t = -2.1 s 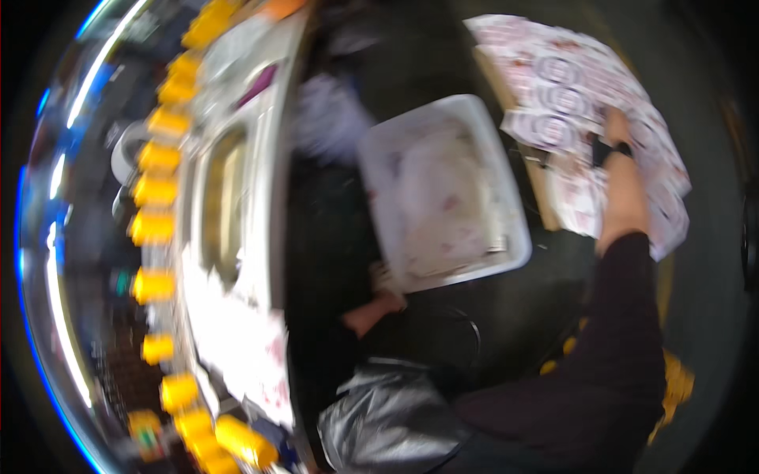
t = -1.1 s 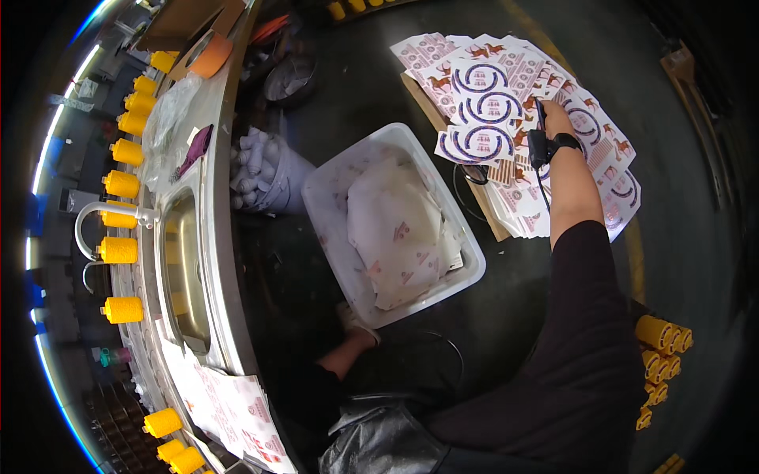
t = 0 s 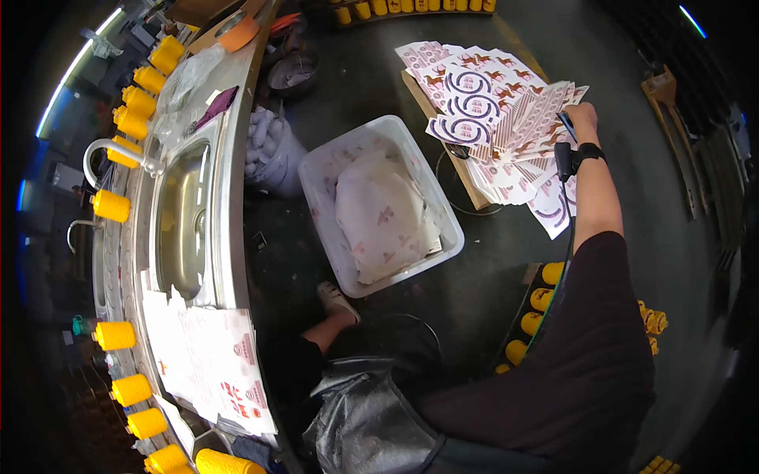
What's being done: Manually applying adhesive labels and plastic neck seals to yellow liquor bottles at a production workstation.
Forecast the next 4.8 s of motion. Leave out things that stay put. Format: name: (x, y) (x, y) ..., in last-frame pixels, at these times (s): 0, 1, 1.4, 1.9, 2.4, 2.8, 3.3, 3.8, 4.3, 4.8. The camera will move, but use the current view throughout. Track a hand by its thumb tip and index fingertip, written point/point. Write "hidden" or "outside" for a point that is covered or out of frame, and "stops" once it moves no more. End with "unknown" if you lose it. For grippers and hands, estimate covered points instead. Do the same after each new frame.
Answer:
bunch of horse decal sheets: (543, 121) (547, 140) (560, 111) (237, 333) (229, 442) (228, 459) outside stops
small blue squeegee card: (567, 123) (567, 149) (577, 129) (314, 325) (282, 437) (273, 428) (273, 438) (274, 447) (275, 455) (277, 453)
left hand: (329, 287)/(341, 278) (323, 427)/(332, 420) (310, 469)/(314, 458) (243, 440)/(217, 415) (236, 463)/(214, 452) outside outside outside outside outside
right hand: (565, 106)/(571, 112) (566, 129)/(572, 130) (577, 101)/(584, 99) (248, 295)/(246, 290) (236, 427)/(222, 415) (242, 433)/(230, 419) (241, 457)/(235, 452) (251, 468)/(248, 464) (255, 463)/(257, 458) (255, 461)/(258, 457)

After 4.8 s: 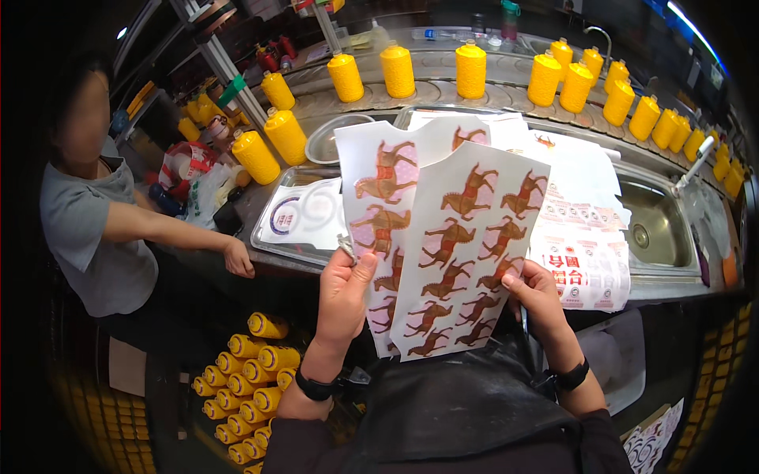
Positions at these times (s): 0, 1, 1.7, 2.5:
bunch of horse decal sheets: (445, 239) (459, 255) (467, 251) (471, 254)
left hand: (371, 256)/(380, 235) (425, 245)/(442, 234) (422, 275)/(420, 245) (426, 272)/(433, 242)
right hand: (507, 275)/(503, 275) (505, 271)/(503, 274) (519, 267)/(513, 267) (531, 255)/(528, 247)

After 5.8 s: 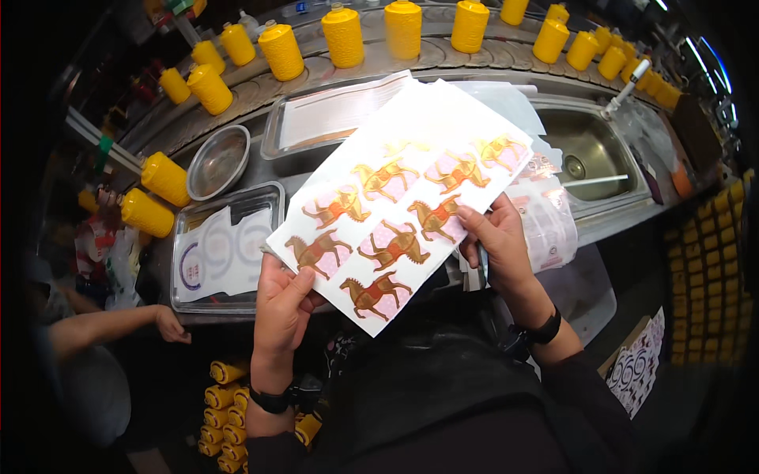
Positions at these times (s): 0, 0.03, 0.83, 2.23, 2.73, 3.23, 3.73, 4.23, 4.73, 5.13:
bunch of horse decal sheets: (401, 204) (401, 203) (423, 195) (577, 159) (577, 150) (585, 158) stops
small blue squeegee card: (483, 263) (483, 263) (494, 263) (602, 206) hidden hidden hidden (555, 229) (596, 313) (575, 402)
left hand: (312, 266)/(301, 231) (312, 265)/(301, 231) (318, 256)/(313, 226) (247, 278)/(261, 260) (270, 281)/(276, 259) (279, 271)/(283, 251) unknown
right hand: (463, 210)/(463, 192) (462, 210)/(463, 192) (474, 211)/(474, 191) (603, 177)/(608, 182) (588, 164)/(587, 159) (526, 156)/(523, 148) (494, 153)/(491, 146) (539, 172)/(535, 162) (615, 273)/(618, 267) (598, 397)/(597, 400)

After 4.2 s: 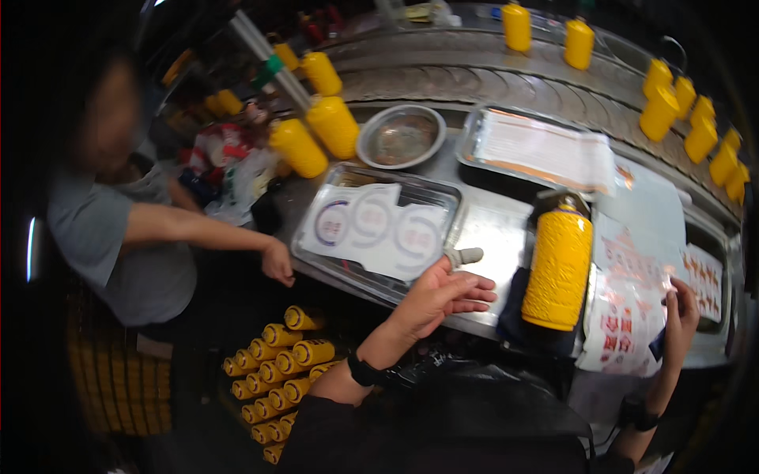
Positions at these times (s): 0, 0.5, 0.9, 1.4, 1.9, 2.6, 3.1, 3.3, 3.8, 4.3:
single horse decal sheet: hidden hidden outside outside outside hidden (713, 280) (708, 276) (706, 275) (707, 265)
small blue squeegee card: (658, 346) (639, 428) outside outside outside (670, 434) (694, 320) (691, 318) (690, 328) (691, 308)
left hand: (473, 277)/(479, 257) (480, 252)/(495, 244) (481, 213)/(503, 212) (488, 229)/(504, 237) (462, 223)/(478, 226) (386, 235)/(403, 236) (369, 280)/(377, 272) (364, 281)/(374, 266) stops
right hand: (672, 292)/(673, 280) (670, 403)/(674, 399) outside outside outside unknown

